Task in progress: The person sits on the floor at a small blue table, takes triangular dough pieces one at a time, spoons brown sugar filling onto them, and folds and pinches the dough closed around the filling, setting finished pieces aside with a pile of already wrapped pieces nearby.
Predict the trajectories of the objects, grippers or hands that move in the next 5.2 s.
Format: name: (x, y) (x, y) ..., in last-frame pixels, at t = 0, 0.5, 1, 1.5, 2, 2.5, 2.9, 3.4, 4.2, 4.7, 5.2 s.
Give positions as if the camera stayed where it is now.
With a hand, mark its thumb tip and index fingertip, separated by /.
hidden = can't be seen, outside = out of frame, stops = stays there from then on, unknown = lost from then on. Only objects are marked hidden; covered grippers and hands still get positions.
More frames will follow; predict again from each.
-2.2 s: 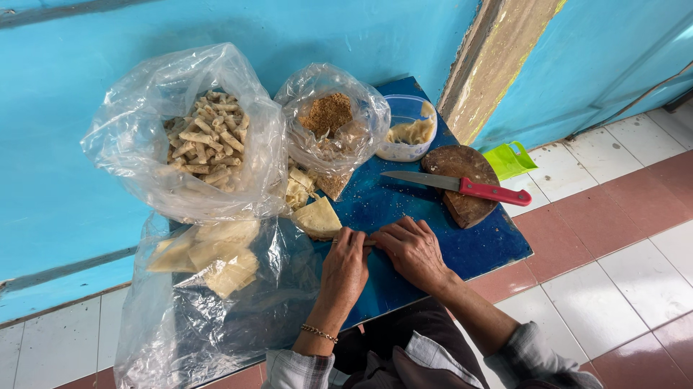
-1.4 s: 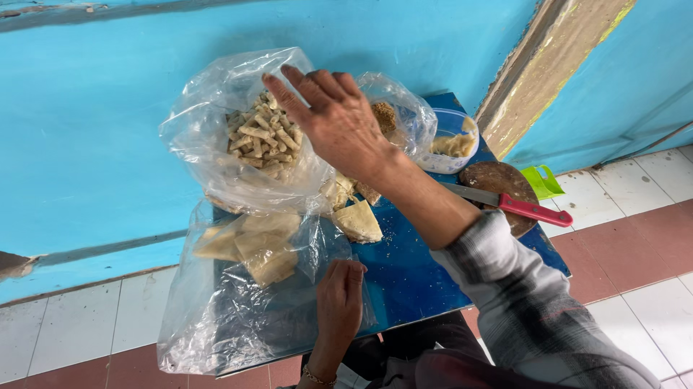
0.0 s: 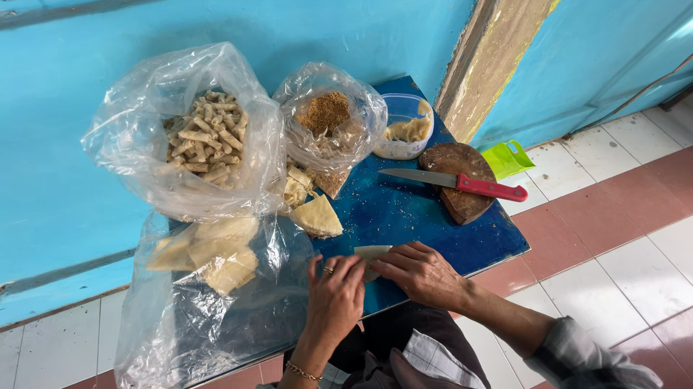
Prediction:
left hand: (361, 277)/(364, 262) (378, 271)/(363, 250) (390, 293)/(387, 269) (363, 283)/(349, 272) (356, 269)/(344, 259) (356, 269)/(348, 253) (368, 293)/(368, 280) (372, 299)/(370, 286) (372, 296)/(371, 285) (380, 302)/(377, 290) (368, 299)/(366, 285)
right hand: (388, 278)/(374, 265) (408, 167)/(406, 140) (399, 159)/(410, 135) (404, 163)/(406, 148) (407, 158)/(407, 145) (409, 161)/(408, 147) (415, 152)/(411, 140) (375, 288)/(358, 256) (389, 188)/(382, 170) (330, 141)/(324, 137) (333, 112)/(325, 105)

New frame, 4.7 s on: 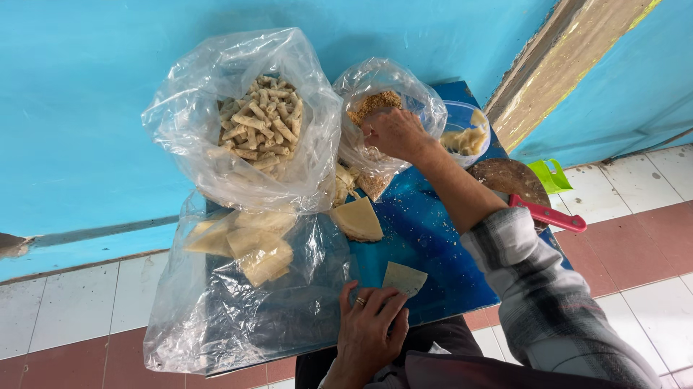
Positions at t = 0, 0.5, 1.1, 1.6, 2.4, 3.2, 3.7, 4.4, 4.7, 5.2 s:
small pale plastic spoon: hidden hidden (373, 119) (385, 127) (406, 258) (407, 272) (407, 275) (411, 148) hidden hidden
left hand: (404, 312)/(403, 300) (393, 308)/(393, 294) (390, 305)/(392, 293) (384, 301)/(388, 291) (383, 286)/(390, 266) (383, 301)/(388, 280) (384, 305)/(389, 283) (386, 302)/(386, 281) (378, 300)/(380, 284) (375, 295)/(370, 295)
right hand: (370, 140)/(365, 135) (375, 110)/(367, 101) (401, 110)/(392, 106) (421, 124)/(415, 120) (432, 242)/(425, 239) (429, 269)/(418, 266) (435, 275)/(420, 270) (453, 143)/(443, 135) (396, 127)/(374, 114) (411, 278)/(417, 270)

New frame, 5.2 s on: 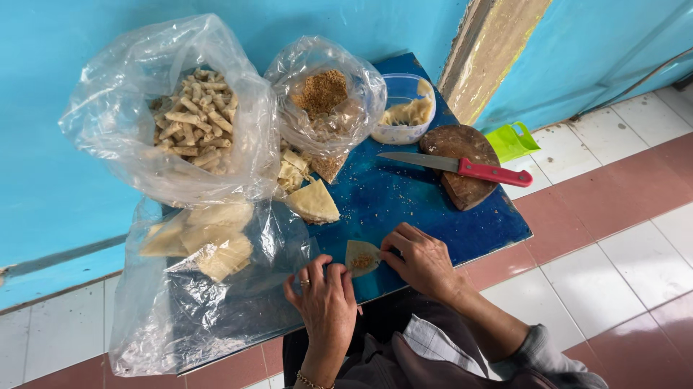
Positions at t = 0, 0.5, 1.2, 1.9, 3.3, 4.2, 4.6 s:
triangular dough wrapper: (363, 257) (358, 255) (357, 250) (355, 250) (352, 251) (351, 241) (351, 242)
left hand: (349, 275)/(343, 275) (359, 272)/(347, 261) (355, 264)/(354, 260) (356, 263)/(353, 259) (355, 260)/(350, 249) (352, 250)/(345, 230) (348, 242)/(345, 245)
right hand: (381, 254)/(386, 246) (371, 266)/(373, 253) (366, 267)/(362, 258) (362, 263)/(360, 254) (357, 255)/(356, 247) (366, 250)/(355, 237) (359, 253)/(355, 237)

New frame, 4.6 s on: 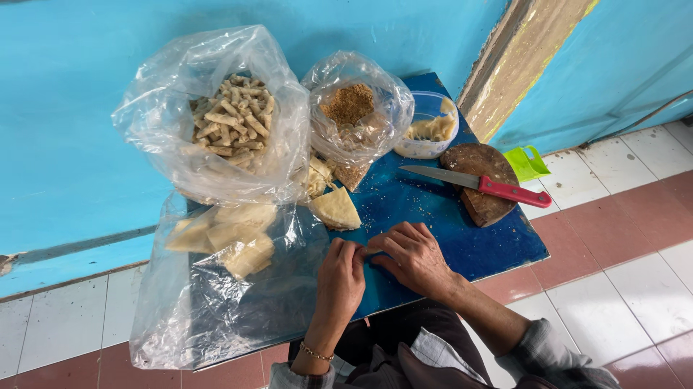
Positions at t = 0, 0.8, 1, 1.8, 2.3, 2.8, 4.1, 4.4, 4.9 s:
triangular dough wrapper: hidden (331, 207) (334, 206) (335, 207) (335, 205) (337, 205) (383, 260) (389, 265) (389, 265)
left hand: (362, 251)/(360, 254) (339, 268)/(336, 271) (338, 256)/(334, 257) (340, 245)/(338, 221) (337, 244)/(337, 218) (348, 244)/(352, 214) (369, 283)/(369, 270) (374, 295)/(372, 281) (378, 301)/(376, 284)
right hand: (373, 262)/(371, 246) (334, 212)/(339, 196) (343, 213)/(347, 206) (343, 206)/(345, 200) (353, 220)/(350, 208) (351, 208)/(352, 204) (417, 277)/(402, 265) (428, 217)/(424, 197) (426, 165)/(434, 136)

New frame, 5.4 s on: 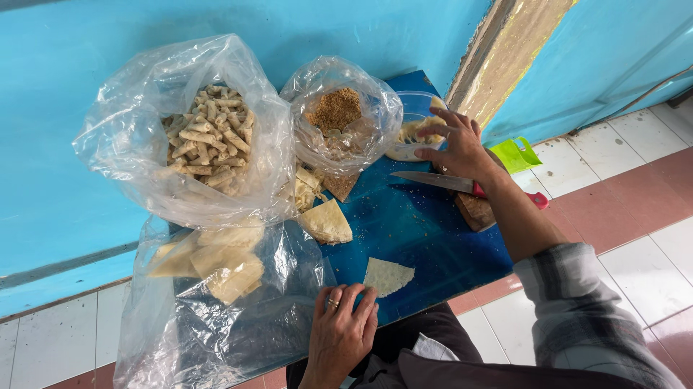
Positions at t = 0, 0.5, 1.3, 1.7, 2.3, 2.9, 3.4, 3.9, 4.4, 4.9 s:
right hand: (417, 158)/(420, 138) (425, 157)/(426, 146) (407, 270)/(374, 259) (400, 275)/(373, 262) (399, 282)/(372, 269) (424, 172)/(423, 146) (444, 162)/(434, 144) (366, 153)/(364, 136) (339, 121)/(335, 123) (369, 117)/(365, 113)

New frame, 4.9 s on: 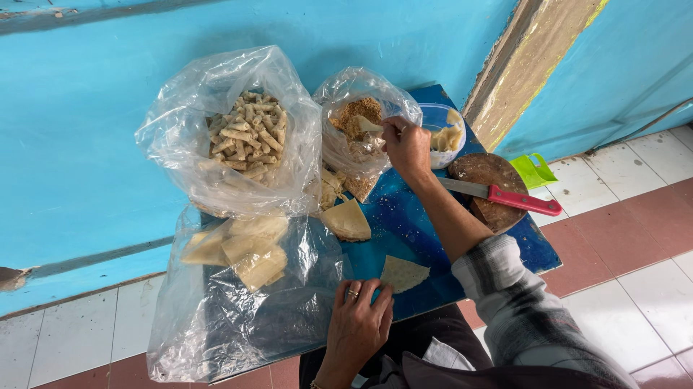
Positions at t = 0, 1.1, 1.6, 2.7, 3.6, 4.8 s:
small pale plastic spoon: (367, 125) (401, 257) (403, 264) (410, 265) (384, 156) (360, 134)
left hand: (390, 303)/(388, 291) (383, 284)/(382, 264) (392, 297)/(389, 274) (396, 302)/(394, 282) (384, 289)/(384, 277) (373, 288)/(361, 280)
right hand: (388, 126)/(384, 122) (432, 245)/(425, 242) (434, 256)/(424, 252) (448, 255)/(436, 251) (420, 153)/(412, 152) (409, 279)/(412, 271)

